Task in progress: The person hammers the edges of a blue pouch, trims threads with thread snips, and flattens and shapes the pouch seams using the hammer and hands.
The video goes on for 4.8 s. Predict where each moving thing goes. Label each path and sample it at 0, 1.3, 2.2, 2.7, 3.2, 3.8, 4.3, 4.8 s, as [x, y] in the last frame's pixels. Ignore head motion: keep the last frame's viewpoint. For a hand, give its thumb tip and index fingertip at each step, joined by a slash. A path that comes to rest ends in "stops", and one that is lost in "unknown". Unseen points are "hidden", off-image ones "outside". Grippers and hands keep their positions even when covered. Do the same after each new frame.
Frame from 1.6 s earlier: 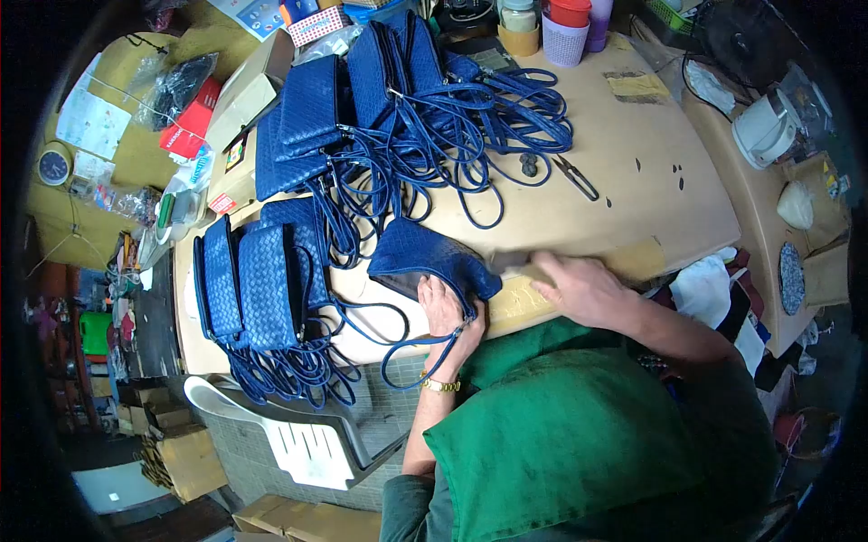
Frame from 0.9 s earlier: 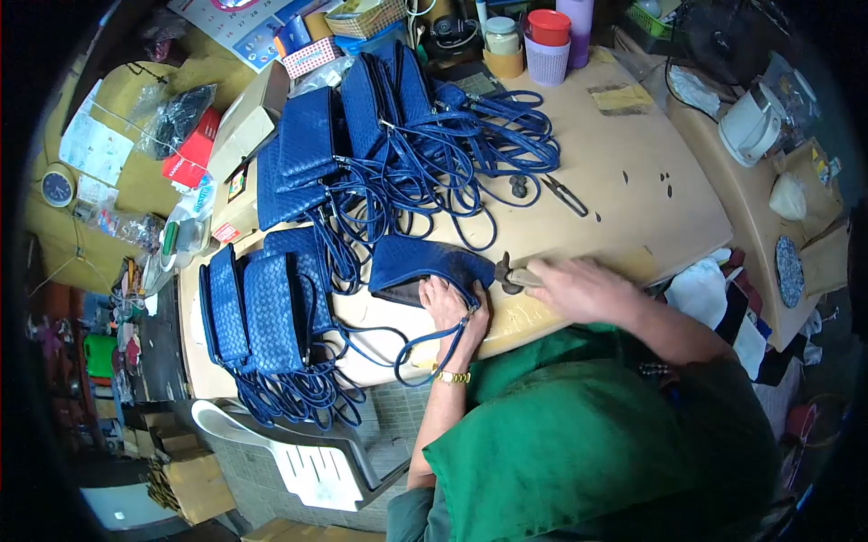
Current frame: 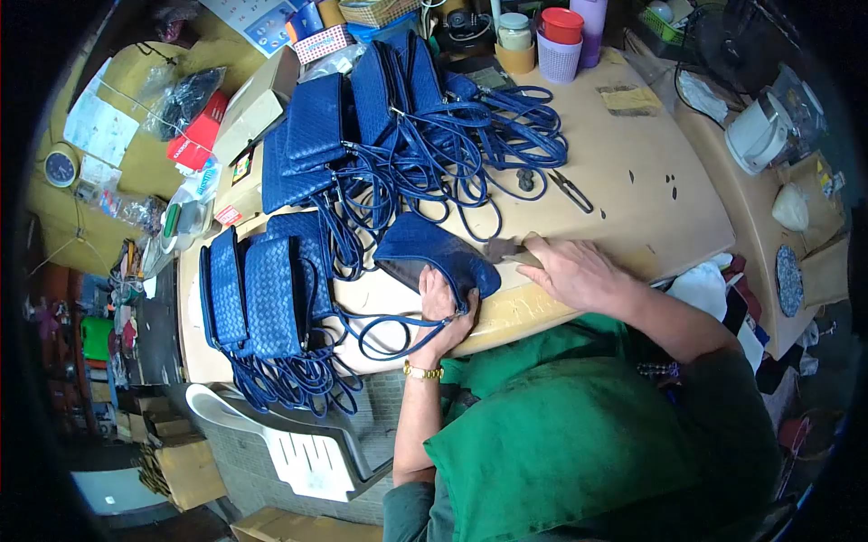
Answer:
blue woven pouch with wrist strap: [437, 253] [437, 268] [494, 307] [489, 325] [498, 322] [501, 286] [507, 297] [505, 301]
hammer with wooden handle: [532, 255] [541, 262] [629, 183] stops
left hand: [472, 294]/[451, 265] [490, 298]/[466, 273] [416, 297]/[459, 280] [411, 317]/[467, 287] [439, 333]/[461, 305] [451, 320]/[432, 306] [457, 313]/[449, 295] [445, 303]/[434, 294]
right hand: [522, 277]/[532, 256] [534, 271]/[545, 259] [584, 187]/[587, 157] [474, 298]/[458, 279] [499, 247]/[521, 268] [548, 242]/[544, 236] [558, 242]/[554, 238] [553, 235]/[551, 236]

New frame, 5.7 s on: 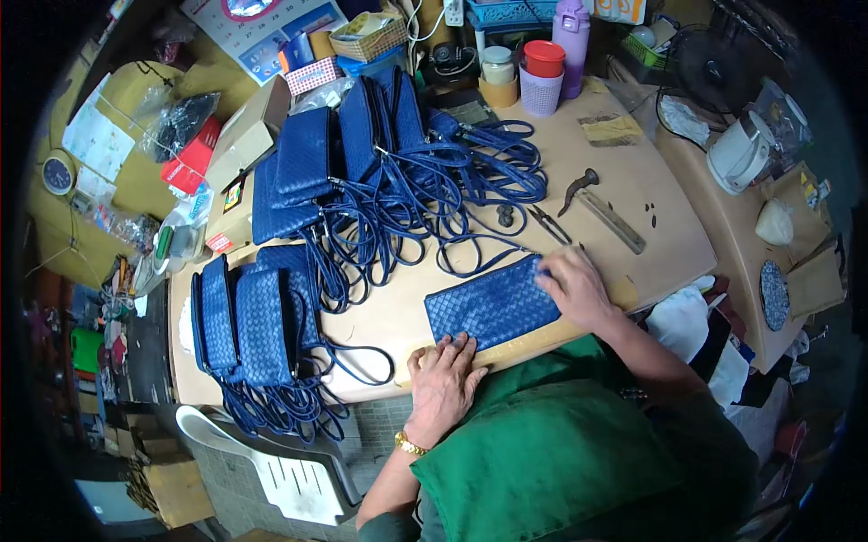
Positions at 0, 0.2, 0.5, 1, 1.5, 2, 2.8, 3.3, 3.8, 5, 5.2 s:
blue woven pouch with wrist strap: [492, 306] [499, 308] [492, 328] [487, 299] [481, 310] [490, 316] [494, 318] [493, 318] [493, 325] [500, 312] [501, 310]
hammer with wooden handle: [606, 213] [606, 213] [606, 213] [606, 213] [606, 213] [606, 213] [606, 217] [555, 238] [463, 285] [586, 268] [581, 258]
left hand: [483, 372]/[471, 341] [489, 322]/[482, 308] [509, 289]/[499, 286] [364, 328]/[365, 337] [398, 335]/[386, 335] [432, 324]/[434, 320] [492, 361]/[480, 330] [490, 358]/[479, 339] stops
right hand: [533, 300]/[531, 271] [526, 269]/[533, 256] [510, 315]/[519, 300] [556, 279]/[552, 273] [523, 272]/[528, 250] [539, 256]/[542, 267] [561, 193]/[568, 180] [544, 243]/[547, 224] [452, 301]/[455, 280] [572, 271]/[585, 257] [571, 260]/[584, 248]

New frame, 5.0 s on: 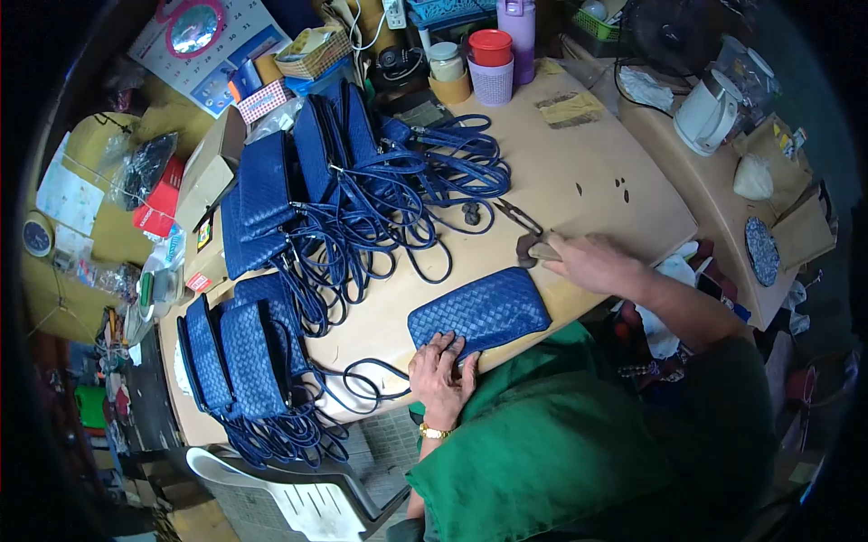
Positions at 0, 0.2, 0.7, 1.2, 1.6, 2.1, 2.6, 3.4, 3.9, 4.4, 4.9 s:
blue woven pouch with wrist strap: [479, 313] [479, 311] [476, 311] [473, 322] [470, 317] [474, 319] [479, 361] [488, 370] [474, 359] [472, 370] [454, 341]
hammer with wooden handle: [560, 255] [553, 246] [525, 248] [419, 290] [521, 261] [570, 200] stops
left hand: [473, 354]/[460, 343] [473, 354]/[460, 343] [473, 356]/[460, 341] [470, 356]/[458, 344] [471, 355]/[459, 343] [417, 320]/[403, 319] [426, 359]/[426, 364] [436, 349]/[434, 351] [420, 351]/[400, 349] [435, 328]/[410, 319] [476, 359]/[402, 297]
right hand: [546, 260]/[558, 244] [543, 250]/[555, 235] [516, 264]/[524, 239] [407, 302]/[411, 277] [509, 260]/[514, 237] [567, 205]/[559, 181] [429, 338]/[432, 332] [447, 351]/[447, 336] [451, 333]/[455, 319] [446, 368]/[409, 331] [435, 319]/[430, 282]

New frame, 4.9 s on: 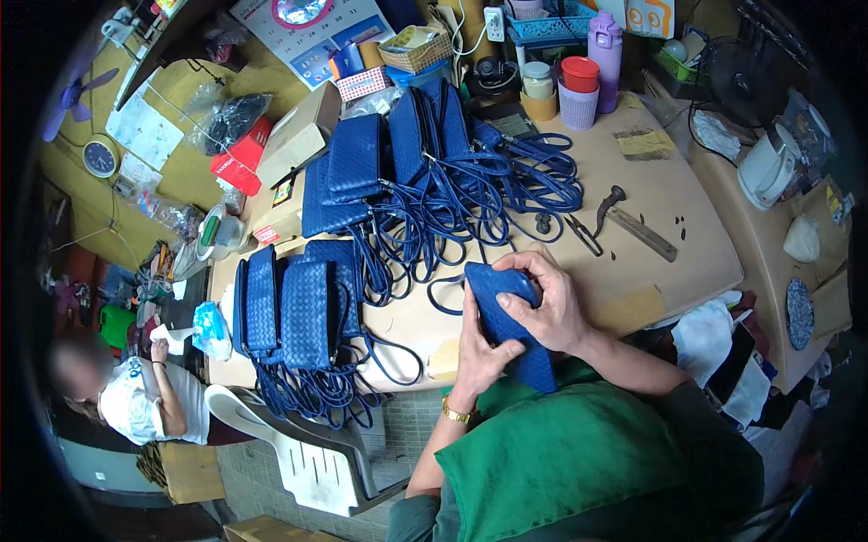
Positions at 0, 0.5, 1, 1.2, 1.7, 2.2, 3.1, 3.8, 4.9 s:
blue woven pouch with wrist strap: [511, 325] [512, 329] [509, 336] [511, 339] [508, 337] [504, 328] [516, 343] [506, 344] [498, 360]
left hand: [527, 345]/[470, 281] [545, 348]/[495, 274] [521, 331]/[509, 294] [505, 318]/[507, 294] [504, 318]/[513, 306] [517, 330]/[473, 275] [507, 308]/[493, 306] [486, 302]/[479, 305] [500, 300]/[498, 300]
right hand: [502, 299]/[503, 267] [491, 311]/[494, 265] [493, 303]/[498, 278] [496, 313]/[496, 275] [495, 298]/[495, 276] [519, 319]/[491, 268] [511, 297]/[505, 280] [505, 306]/[514, 300] [522, 291]/[518, 300]

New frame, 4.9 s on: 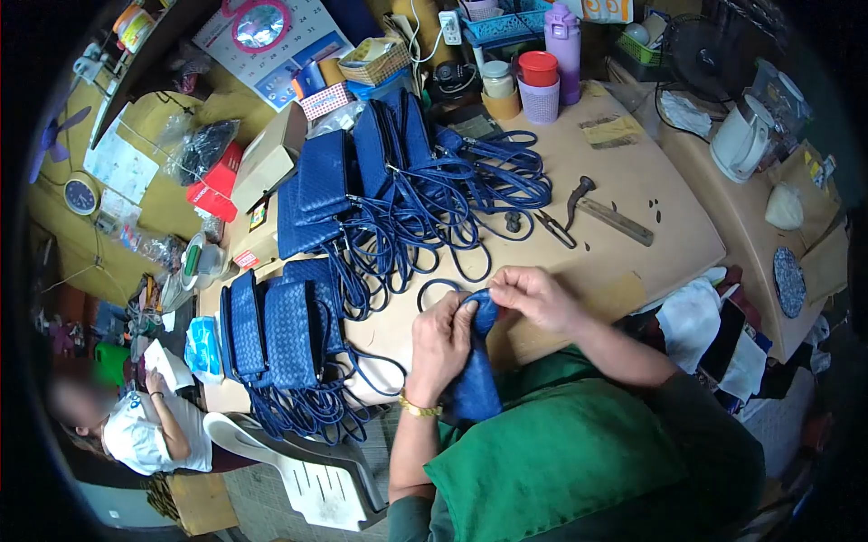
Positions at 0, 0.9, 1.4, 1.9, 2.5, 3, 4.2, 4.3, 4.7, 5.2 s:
blue woven pouch with wrist strap: [475, 363] [479, 363] [471, 362] [496, 348] [489, 359] [487, 359] [486, 362] [487, 361] [493, 363] [495, 363]
hammer with wooden handle: [609, 217] [516, 268] [531, 275] [599, 209] stops
left hand: [471, 304]/[469, 304] [480, 313]/[468, 312] [472, 316]/[464, 317] [461, 329]/[465, 316] [462, 322]/[466, 320] [458, 318]/[461, 321] [483, 331]/[480, 328] [479, 328]/[477, 326] [482, 324]/[475, 336] [489, 324]/[483, 325]
right hand: [491, 293]/[489, 302] [521, 287]/[521, 259] [537, 295]/[529, 273] [580, 219]/[582, 186] [479, 326]/[497, 321] [480, 319]/[501, 323] [495, 328]/[499, 322] [490, 328]/[493, 320] [490, 338]/[507, 329] [491, 346]/[509, 328]

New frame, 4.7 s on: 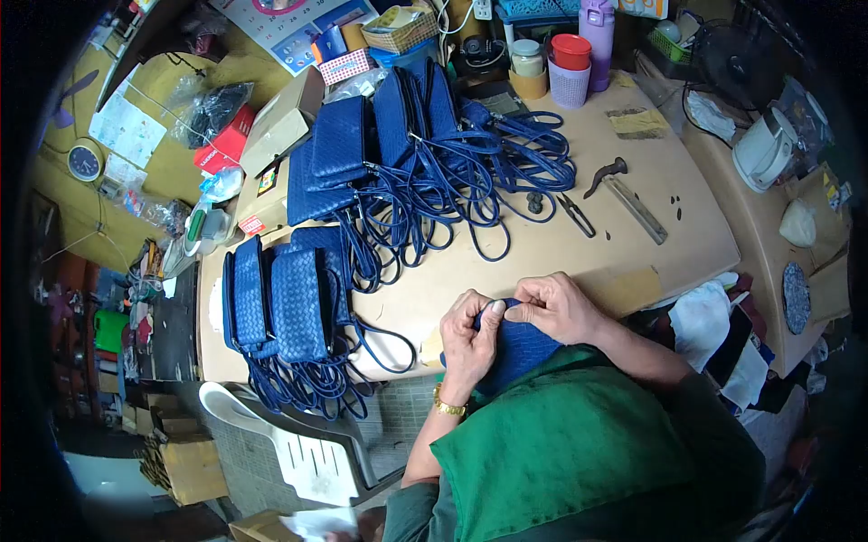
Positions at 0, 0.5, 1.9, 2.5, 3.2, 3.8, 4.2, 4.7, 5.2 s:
blue woven pouch with wrist strap: [510, 347] [513, 347] [502, 332] [484, 343] [495, 331] [479, 312] [541, 330] [542, 337] [550, 340]
left hand: [502, 305]/[494, 317] [511, 306]/[503, 307] [503, 302]/[482, 266] [491, 293]/[488, 288] [519, 327]/[468, 271] [518, 327]/[520, 289] [568, 367]/[584, 329] [495, 309]/[497, 304] [503, 322]/[501, 318]
right hand: [509, 321]/[526, 312] [510, 329]/[529, 312] [527, 312]/[515, 283] [514, 314]/[517, 313] [517, 304]/[508, 249] [495, 284]/[506, 271] [512, 306]/[494, 298] [511, 315]/[504, 297] [507, 321]/[514, 304]

